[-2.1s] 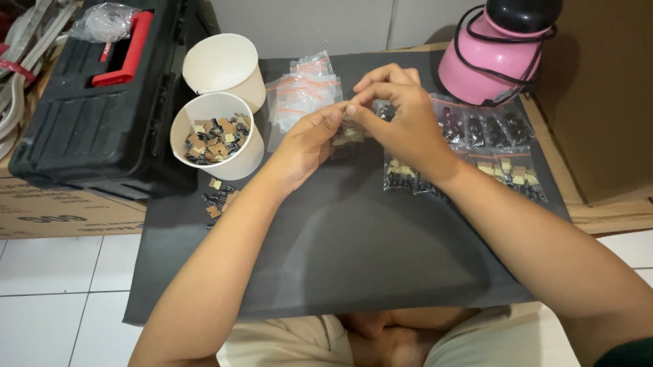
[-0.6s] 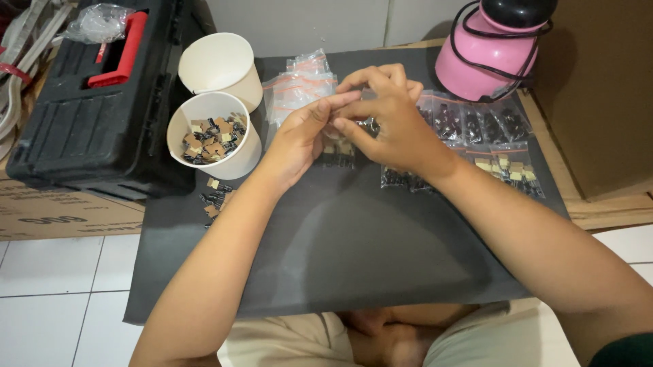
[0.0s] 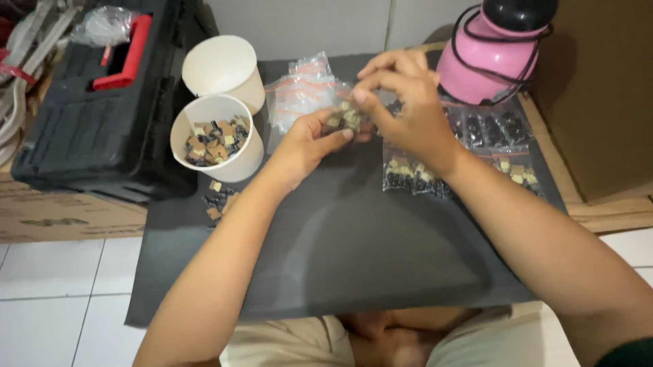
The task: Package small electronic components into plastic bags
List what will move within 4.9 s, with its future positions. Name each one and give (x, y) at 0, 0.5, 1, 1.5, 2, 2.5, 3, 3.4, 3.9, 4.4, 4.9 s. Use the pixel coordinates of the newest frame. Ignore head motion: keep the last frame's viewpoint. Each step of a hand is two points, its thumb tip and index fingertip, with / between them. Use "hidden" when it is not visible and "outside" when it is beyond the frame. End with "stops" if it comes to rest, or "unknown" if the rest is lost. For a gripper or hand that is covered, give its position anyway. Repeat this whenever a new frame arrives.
left hand: (353, 136)/(362, 118) (348, 132)/(359, 119) (346, 130)/(356, 110) (354, 139)/(360, 114) (355, 140)/(360, 113) (335, 110)/(355, 104) (343, 117)/(354, 104) (342, 114)/(342, 113) (332, 105)/(330, 115) (331, 105)/(326, 113) (337, 109)/(336, 116)
right hand: (352, 97)/(356, 99) (348, 102)/(342, 97) (349, 102)/(343, 95) (355, 100)/(355, 99) (346, 111)/(347, 114) (348, 102)/(347, 100) (347, 106)/(337, 98) (351, 105)/(356, 91) (344, 108)/(362, 95) (357, 101)/(356, 88) (367, 102)/(373, 96)

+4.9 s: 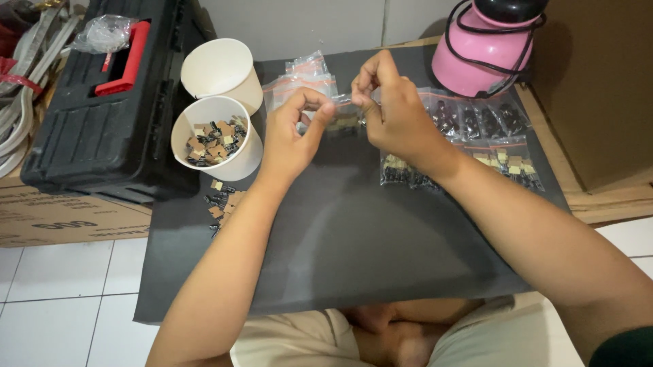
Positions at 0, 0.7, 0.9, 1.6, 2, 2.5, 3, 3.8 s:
small clear zip bag of components: (346, 117) (338, 125) (339, 123) (346, 116) (363, 146) stops
left hand: (331, 104)/(330, 112) (331, 109)/(328, 117) (331, 106)/(334, 112) (342, 113)/(335, 81) (352, 133)/(356, 117) (409, 197)/(403, 146) (408, 198)/(405, 151) (399, 202)/(390, 149)
right hand: (360, 96)/(365, 90) (341, 111)/(350, 98) (343, 105)/(354, 93) (311, 172)/(299, 160) (424, 176)/(417, 151) (469, 197)/(492, 134) (468, 196)/(480, 141) (467, 197)/(485, 139)

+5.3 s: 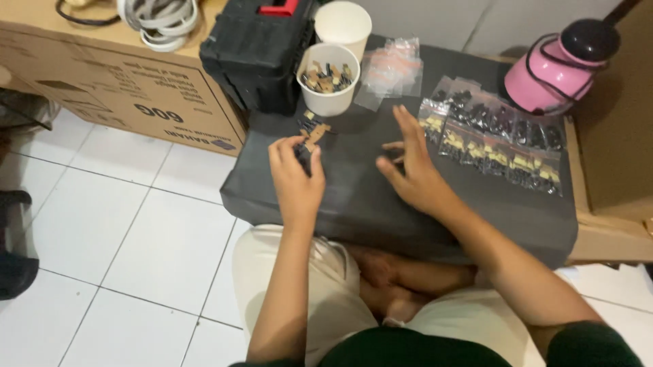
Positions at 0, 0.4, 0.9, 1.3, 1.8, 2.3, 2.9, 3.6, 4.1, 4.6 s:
white paper cup of components: (329, 80) (331, 80) (337, 75) (341, 72) (339, 76) (332, 82) (330, 81) (332, 79) stops
left hand: (316, 150)/(304, 139) (314, 137)/(302, 114) (328, 135)/(309, 94) (345, 144)/(323, 114) (302, 122)/(295, 99) (338, 148)/(303, 102) (335, 144)/(292, 97) (335, 143)/(295, 98) stops
right hand: (382, 155)/(394, 111) (350, 74)/(345, 72) (357, 90)/(364, 58) (357, 87)/(363, 48) (356, 91)/(364, 46) (348, 99)/(352, 57) stops

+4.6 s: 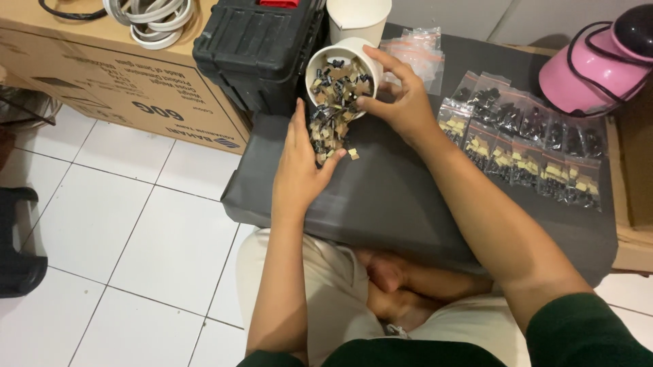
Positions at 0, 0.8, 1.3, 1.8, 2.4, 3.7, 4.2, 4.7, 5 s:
small tan and black electronic component: hidden hidden hidden hidden hidden (386, 136) (405, 144) (427, 130) (427, 128)
small tan and black electronic component: hidden hidden hidden hidden hidden (373, 151) (388, 154) (416, 137) (421, 130)
left hand: (344, 149)/(298, 102) (348, 150)/(305, 103) (362, 160)/(332, 100) (364, 157)/(325, 97) (308, 151)/(313, 123) (363, 135)/(357, 136) (390, 170)/(392, 164) (410, 143)/(414, 135) (416, 144)/(413, 126)
right hand: (357, 103)/(367, 52) (366, 86)/(380, 42) (371, 75)/(373, 57) (363, 81)/(372, 73) (381, 73)/(389, 74) (387, 125)/(387, 120) (405, 159)/(399, 148) (423, 142)/(419, 138) (426, 140)/(421, 132)

